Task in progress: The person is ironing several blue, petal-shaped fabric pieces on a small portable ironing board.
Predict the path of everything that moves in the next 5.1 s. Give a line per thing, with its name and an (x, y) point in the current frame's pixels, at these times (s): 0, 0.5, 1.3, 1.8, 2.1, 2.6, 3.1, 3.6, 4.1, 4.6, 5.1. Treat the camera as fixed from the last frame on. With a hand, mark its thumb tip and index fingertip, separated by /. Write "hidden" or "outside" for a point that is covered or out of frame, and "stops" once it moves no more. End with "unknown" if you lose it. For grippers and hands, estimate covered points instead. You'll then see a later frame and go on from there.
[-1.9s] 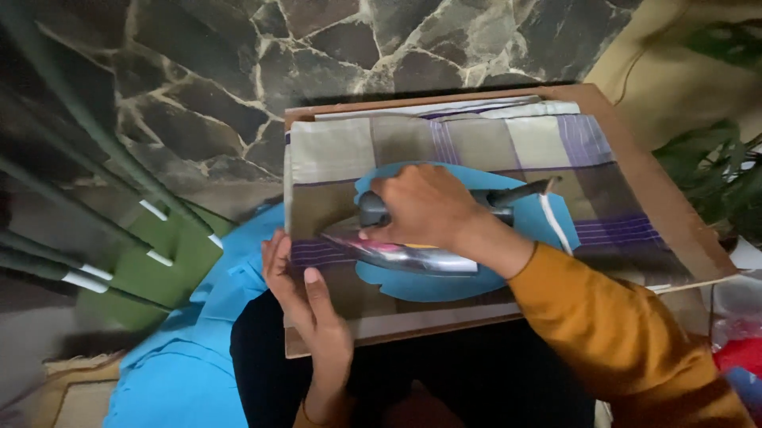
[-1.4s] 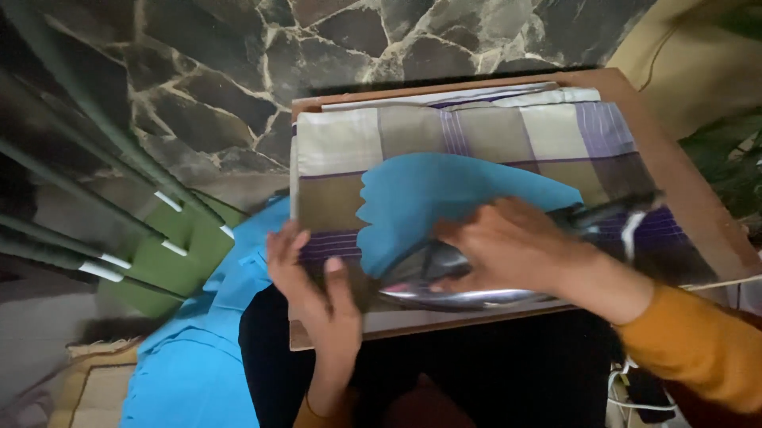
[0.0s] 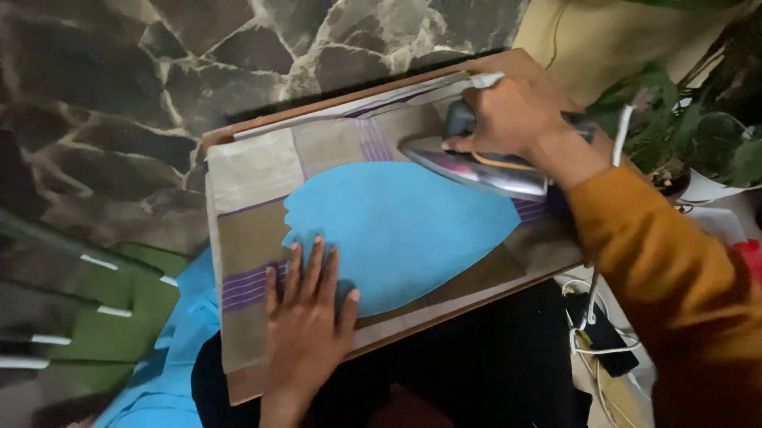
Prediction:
grey and chrome clothes iron: (491, 155) (484, 125) (492, 117) (492, 117) (492, 117) (469, 127) (437, 153) (341, 185) (354, 250) (298, 234) (312, 306)
blue fabric petal: (393, 235) (393, 235) (397, 230) (339, 143) (357, 225) (358, 246) (340, 263) stops
left hand: (356, 293)/(336, 247) (326, 218)/(311, 179) (327, 193)/(314, 177) (253, 156)/(255, 152) (300, 294)/(317, 293) (306, 350)/(307, 327) (369, 368)/(348, 326) (366, 345)/(346, 321) (357, 353)/(326, 319) (346, 364)/(325, 331) (328, 378)/(289, 363)
right hand: (451, 146)/(489, 117) (434, 121)/(485, 98) (413, 195)/(400, 136) (480, 101)/(477, 96) (480, 189)/(457, 201) (466, 113)/(453, 64) (413, 148)/(423, 130) (301, 188)/(335, 165) (333, 256)/(356, 213) (252, 232)/(291, 196) (291, 317)/(321, 271)

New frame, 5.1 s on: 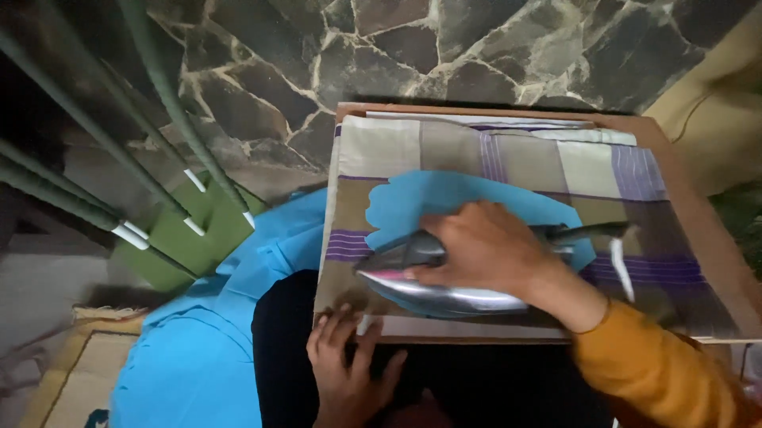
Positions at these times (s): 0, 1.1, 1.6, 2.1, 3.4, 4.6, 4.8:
grey and chrome clothes iron: (452, 276) (574, 274) (573, 273) (572, 273) (567, 274) (588, 264) (530, 255)
left hand: (404, 351)/(379, 322) (386, 310)/(387, 291) (351, 299)/(381, 269) (348, 294)/(374, 271) (335, 284)/(369, 275) (444, 337)/(446, 304) (442, 337)/(443, 307)
right hand: (404, 282)/(438, 252) (549, 276)/(572, 245) (549, 280)/(569, 246) (551, 279)/(561, 233) (543, 277)/(574, 250) (548, 265)/(575, 246) (491, 264)/(500, 220)

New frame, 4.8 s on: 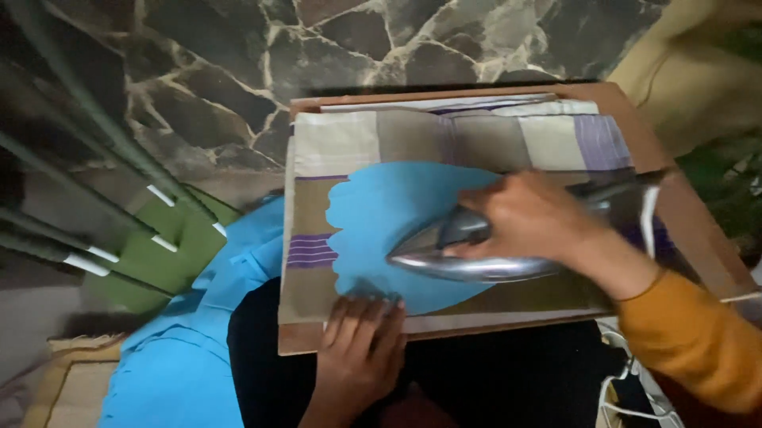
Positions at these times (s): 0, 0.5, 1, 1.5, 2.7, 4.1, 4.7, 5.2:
grey and chrome clothes iron: (482, 244) (389, 200) (451, 203) (419, 171) (392, 207) (501, 238) (469, 191) (539, 212)
left hand: (405, 336)/(404, 306) (409, 328)/(393, 313) (391, 274)/(359, 230) (393, 277)/(363, 232) (315, 284)/(285, 253) (420, 309)/(413, 276) (422, 314)/(412, 275) (383, 307)/(375, 252)
right hand: (450, 255)/(459, 207) (343, 192)/(381, 161) (413, 197)/(464, 176) (374, 172)/(403, 139) (332, 201)/(376, 180) (465, 239)/(486, 214) (425, 190)/(478, 180) (511, 214)/(517, 190)

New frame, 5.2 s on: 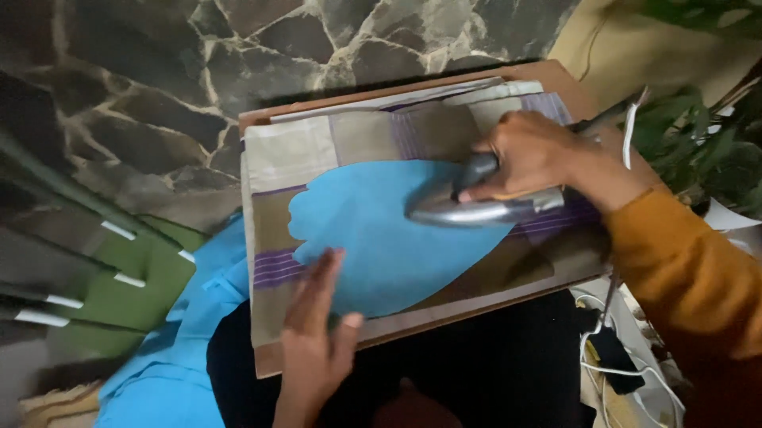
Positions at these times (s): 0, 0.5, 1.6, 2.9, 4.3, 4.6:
grey and chrome clothes iron: (494, 194) (425, 283) (419, 190) (387, 162) (507, 126) (507, 126)
blue fabric petal: (393, 235) (393, 235) (393, 235) (393, 235) (361, 251) (366, 295)
left hand: (352, 311)/(337, 258) (277, 328)/(282, 266) (396, 309)/(375, 270) (382, 322)/(374, 292) (290, 285)/(277, 259) (233, 322)/(220, 349)
right hand: (468, 199)/(471, 175) (389, 312)/(402, 261) (382, 209)/(404, 188) (335, 163)/(383, 142) (408, 272)/(414, 254) (412, 265)/(420, 271)

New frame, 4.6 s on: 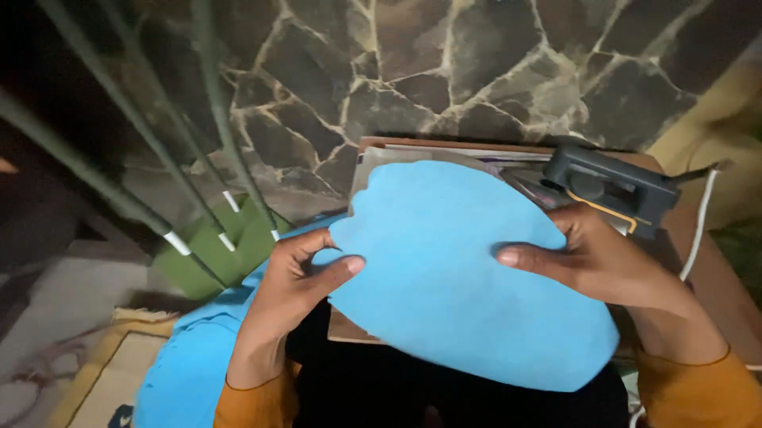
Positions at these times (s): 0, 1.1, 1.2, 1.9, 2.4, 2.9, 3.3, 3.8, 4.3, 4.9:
blue fabric petal: (458, 271) (334, 273) (273, 350) outside outside outside outside outside outside outside
left hand: (360, 258)/(345, 274) outside/(240, 338) outside/(208, 369) outside outside outside outside outside outside outside
right hand: (502, 256)/(503, 268) (337, 356)/(320, 335) (287, 424)/(280, 423) outside outside outside outside outside outside outside

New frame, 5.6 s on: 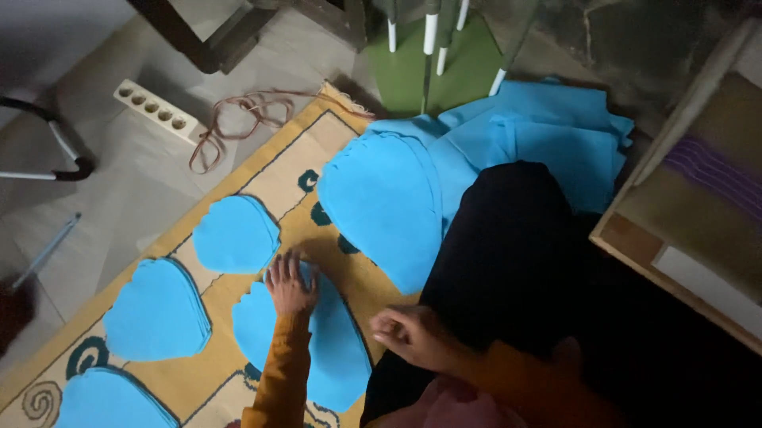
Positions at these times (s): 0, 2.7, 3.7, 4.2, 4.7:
long creased blue fabric petal: (381, 208) (630, 256) outside outside outside
right hand: (373, 335)/(375, 330) outside outside outside outside

